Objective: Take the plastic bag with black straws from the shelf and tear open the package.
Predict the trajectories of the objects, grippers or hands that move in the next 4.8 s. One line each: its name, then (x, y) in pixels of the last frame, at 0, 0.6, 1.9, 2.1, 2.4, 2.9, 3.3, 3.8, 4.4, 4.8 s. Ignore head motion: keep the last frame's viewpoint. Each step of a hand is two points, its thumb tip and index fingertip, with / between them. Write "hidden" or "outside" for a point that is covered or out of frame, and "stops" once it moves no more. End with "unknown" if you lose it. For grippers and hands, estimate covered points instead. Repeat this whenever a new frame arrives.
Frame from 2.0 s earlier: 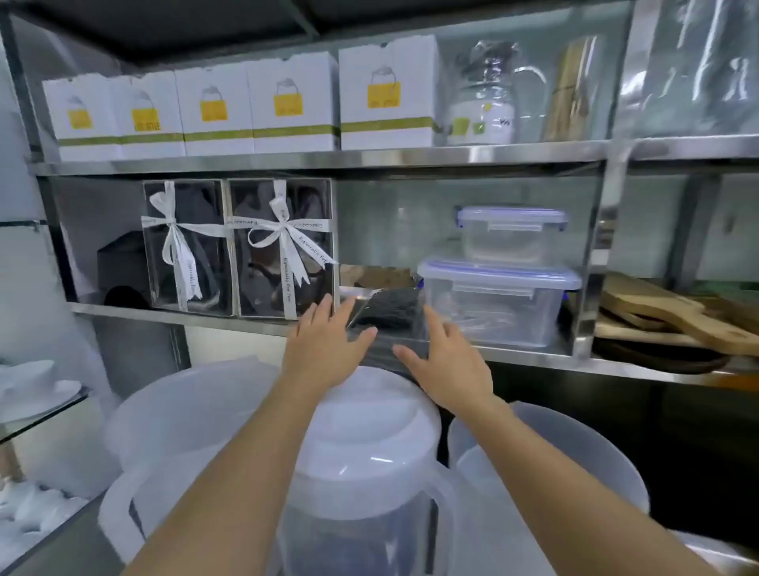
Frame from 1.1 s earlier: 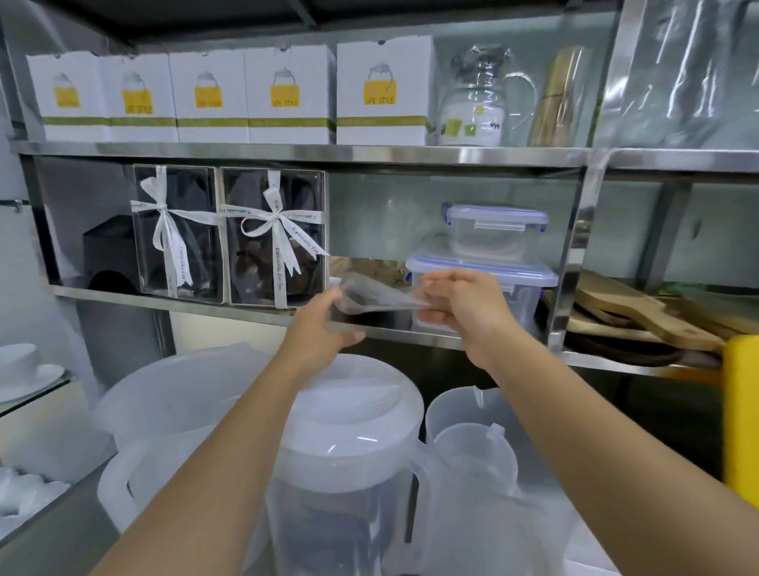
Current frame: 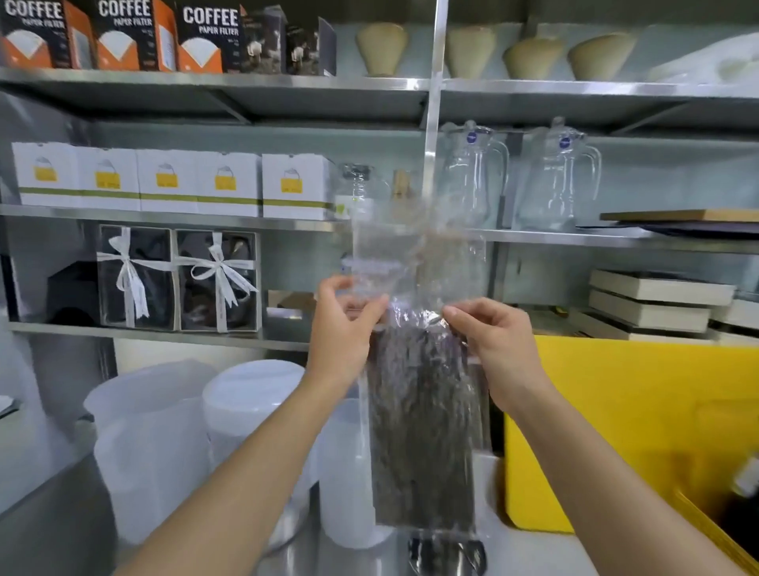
clear plastic bag: (419, 368) (491, 506) (476, 569) (466, 527) (444, 489) (477, 518) (459, 566) (436, 551) (466, 534) (474, 469)
bunch of black straws: (421, 428) outside outside outside outside outside outside outside outside outside
left hand: (386, 293)/(362, 281) (558, 494)/(507, 432) (431, 412)/(453, 404) (423, 412)/(444, 397) (429, 405)/(439, 392) (518, 478)/(525, 375) (459, 427)/(464, 430) (442, 427)/(442, 431) (433, 472)/(416, 395) (344, 472)/(289, 352)
right hand: (440, 311)/(442, 319) (483, 444)/(498, 447) (545, 498)/(536, 504) (556, 547)/(506, 479) (506, 539)/(495, 454) (549, 481)/(550, 488) (565, 505)/(557, 510) (540, 542)/(535, 479) (585, 507)/(596, 496) (629, 496)/(640, 492)

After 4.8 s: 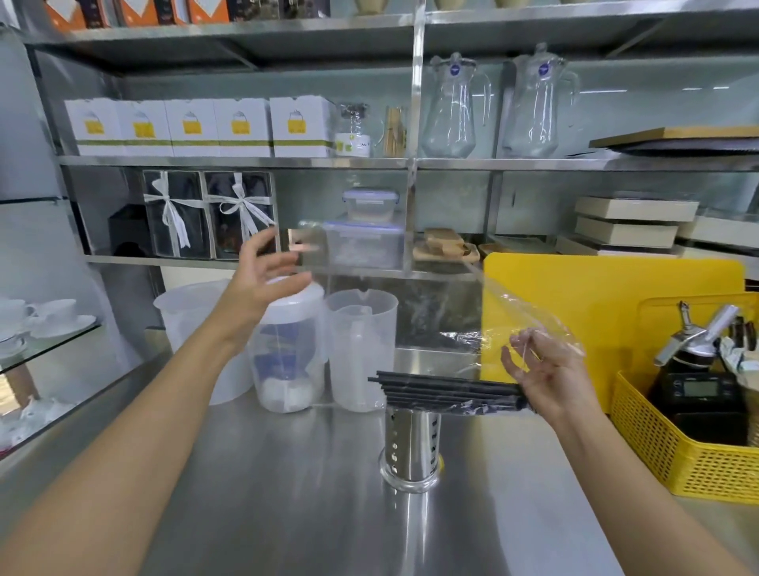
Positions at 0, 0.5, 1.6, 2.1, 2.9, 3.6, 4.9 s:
clear plastic bag: (421, 321) (429, 320) (502, 338) (523, 336) (516, 321) (527, 321) (501, 302)
bunch of black straws: (448, 393) (458, 392) (528, 422) (556, 407) (541, 386) (547, 390) (525, 366)
left hand: (316, 283)/(288, 232) (337, 316)/(336, 316) (411, 322)/(414, 319) (425, 341)/(428, 334) (472, 273)/(454, 228) (566, 250)/(553, 259) (491, 236)/(488, 244)
right hand: (524, 332)/(529, 327) (538, 326)/(537, 330) (634, 371)/(628, 374) (640, 335)/(632, 338) (605, 306)/(601, 309) (614, 308)/(610, 314) (574, 305)/(571, 307)

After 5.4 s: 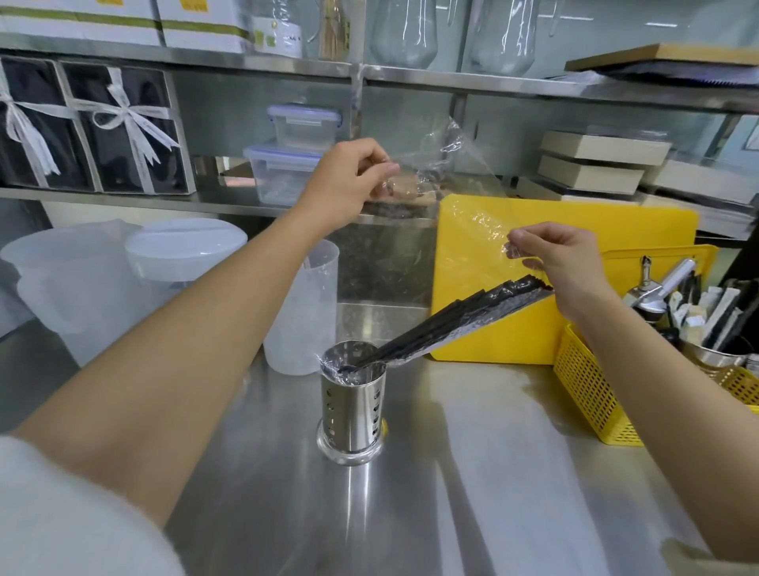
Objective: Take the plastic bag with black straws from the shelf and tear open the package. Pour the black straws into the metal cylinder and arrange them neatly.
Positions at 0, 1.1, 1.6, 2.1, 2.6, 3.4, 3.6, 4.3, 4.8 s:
clear plastic bag: (433, 243) (388, 256) (354, 271) (349, 246) (345, 200) (474, 151) (547, 145) (587, 525) (538, 546)
bunch of black straws: (451, 321) (423, 312) (378, 333) (357, 356) stops
left hand: (395, 165)/(391, 177) (314, 189)/(321, 197) (277, 197)/(283, 205) (252, 192)/(260, 205) (237, 134)/(243, 148) (323, 56)/(328, 72) (397, 96)/(398, 114) (474, 396)/(469, 414) (454, 488)/(445, 480)
right hand: (510, 230)/(506, 237) (493, 228)/(490, 235) (470, 213)/(465, 223) (451, 180)/(447, 191) (468, 136)/(467, 153) (630, 50)/(625, 76) (725, 70)/(722, 98) (632, 432)/(634, 427) (589, 485)/(593, 475)

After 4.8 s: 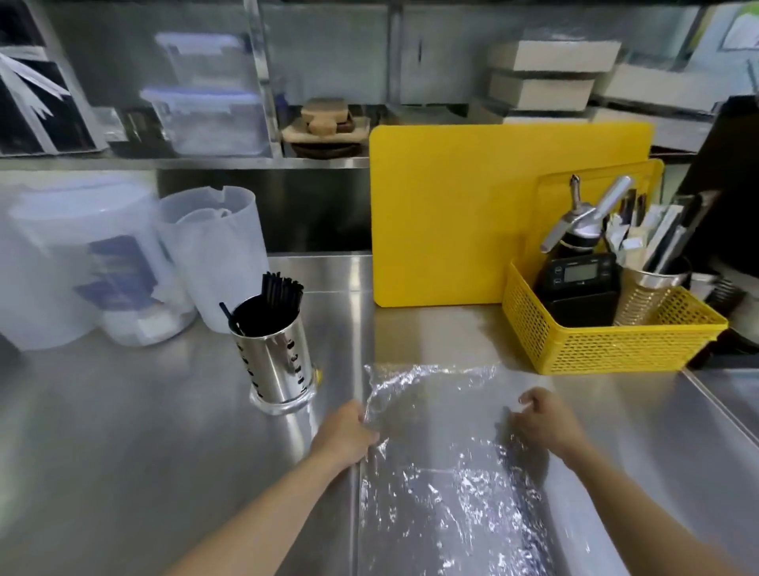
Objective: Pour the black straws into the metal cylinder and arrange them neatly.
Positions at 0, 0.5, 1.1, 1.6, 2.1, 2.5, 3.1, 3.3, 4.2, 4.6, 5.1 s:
clear plastic bag: (453, 475) (447, 468) (430, 447) stops
bunch of black straws: (268, 309) (268, 309) (268, 309) (268, 309) (265, 307) (272, 308) (274, 312) (268, 310) (246, 311) stops
left hand: (376, 429)/(367, 422) (364, 431)/(352, 436) (293, 326)/(294, 324) (200, 244)/(207, 250) (260, 280)/(262, 275) (278, 291)/(275, 281) (285, 297)/(277, 296) (279, 293)/(269, 293) (260, 303)/(257, 286) (259, 305)/(262, 277) (246, 302)/(251, 284)
right hand: (515, 416)/(520, 406) (517, 407)/(529, 411) (398, 335)/(400, 337) (301, 294)/(299, 298) (287, 291)/(292, 296) (283, 288)/(294, 282) (288, 292)/(293, 280) (285, 290)/(288, 279) (244, 290)/(239, 286) (242, 293)/(242, 288) (253, 294)/(253, 292)

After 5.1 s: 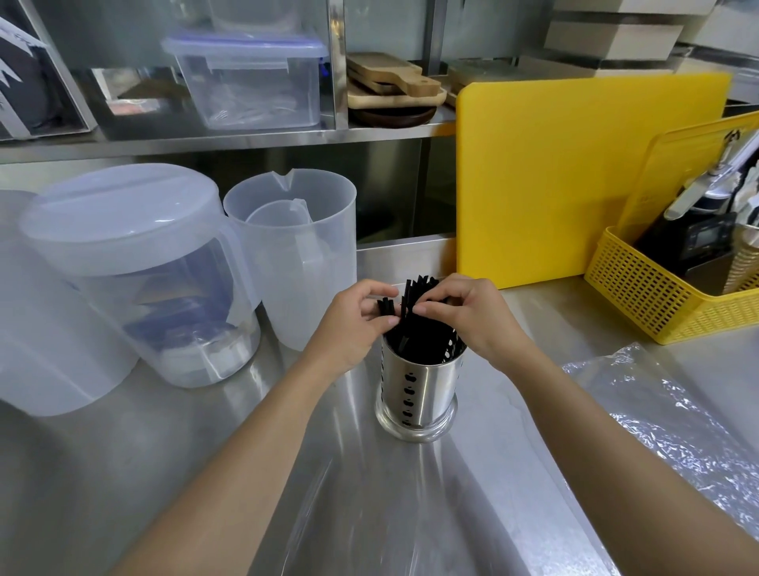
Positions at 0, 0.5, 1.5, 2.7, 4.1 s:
pair of black straws: (387, 311) (393, 313) (403, 286) (405, 284) (445, 255)
single black straw: hidden hidden (492, 284) (454, 240) (438, 246)
left hand: (397, 318)/(401, 294) (405, 308)/(399, 291) (414, 262)/(413, 253) (339, 216)/(357, 213) (383, 208)/(395, 240)
right hand: (412, 306)/(410, 304) (413, 305)/(413, 304) (509, 231)/(510, 249) (526, 236)/(529, 239) (516, 221)/(506, 240)

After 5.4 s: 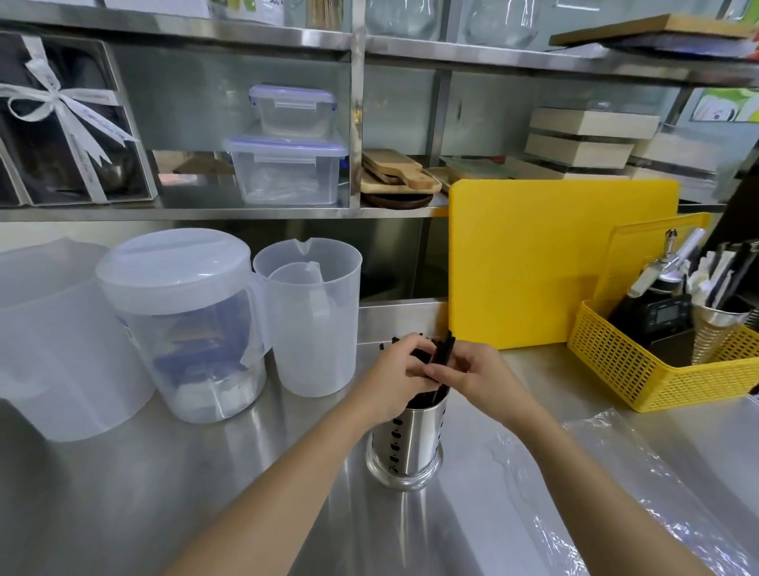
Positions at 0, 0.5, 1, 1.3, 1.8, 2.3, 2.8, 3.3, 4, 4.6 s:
single black straw: hidden hidden hidden hidden hidden (396, 343) (388, 347) (381, 346) (377, 334) (367, 306)
left hand: (441, 381)/(443, 356) (440, 390)/(439, 375) (443, 400)/(443, 384) (416, 352)/(423, 339) (413, 344)/(413, 328) (410, 334)/(406, 353) (401, 335)/(405, 337) (389, 326)/(397, 332) (383, 310)/(391, 313) (326, 268)/(338, 264)
right hand: (420, 366)/(425, 372) (420, 369)/(422, 372) (422, 388)/(426, 387) (451, 338)/(453, 342) (454, 339)/(453, 343) (441, 336)/(440, 339) (422, 352)/(419, 350) (415, 348)/(413, 337) (417, 328)/(413, 316) (519, 255)/(526, 269)

